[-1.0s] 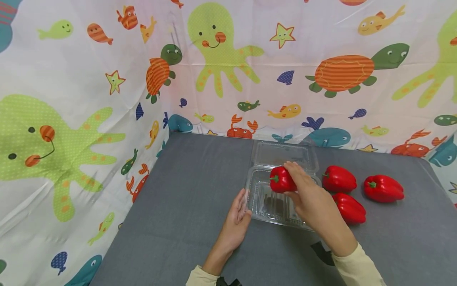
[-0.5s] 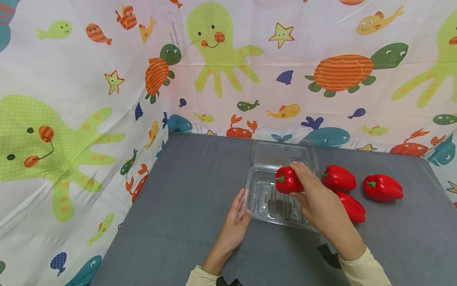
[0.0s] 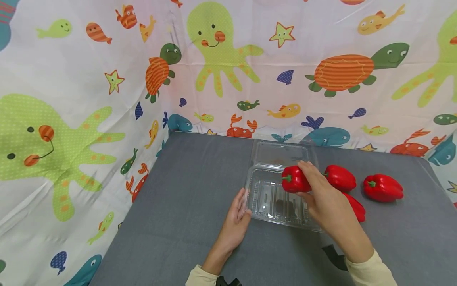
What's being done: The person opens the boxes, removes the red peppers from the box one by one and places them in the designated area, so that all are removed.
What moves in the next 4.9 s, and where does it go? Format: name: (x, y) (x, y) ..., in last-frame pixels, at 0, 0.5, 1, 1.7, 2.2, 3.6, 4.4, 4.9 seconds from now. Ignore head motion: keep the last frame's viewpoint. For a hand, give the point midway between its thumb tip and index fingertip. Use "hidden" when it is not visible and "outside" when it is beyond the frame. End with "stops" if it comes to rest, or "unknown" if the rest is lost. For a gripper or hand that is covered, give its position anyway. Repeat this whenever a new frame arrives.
red bell pepper: (297, 180) (307, 179) (316, 179) (332, 179) (349, 179) (388, 191) (391, 202) (388, 207)
right hand: (299, 182) (308, 181) (318, 181) (335, 180) (349, 181) (391, 192) (397, 202) (397, 207)

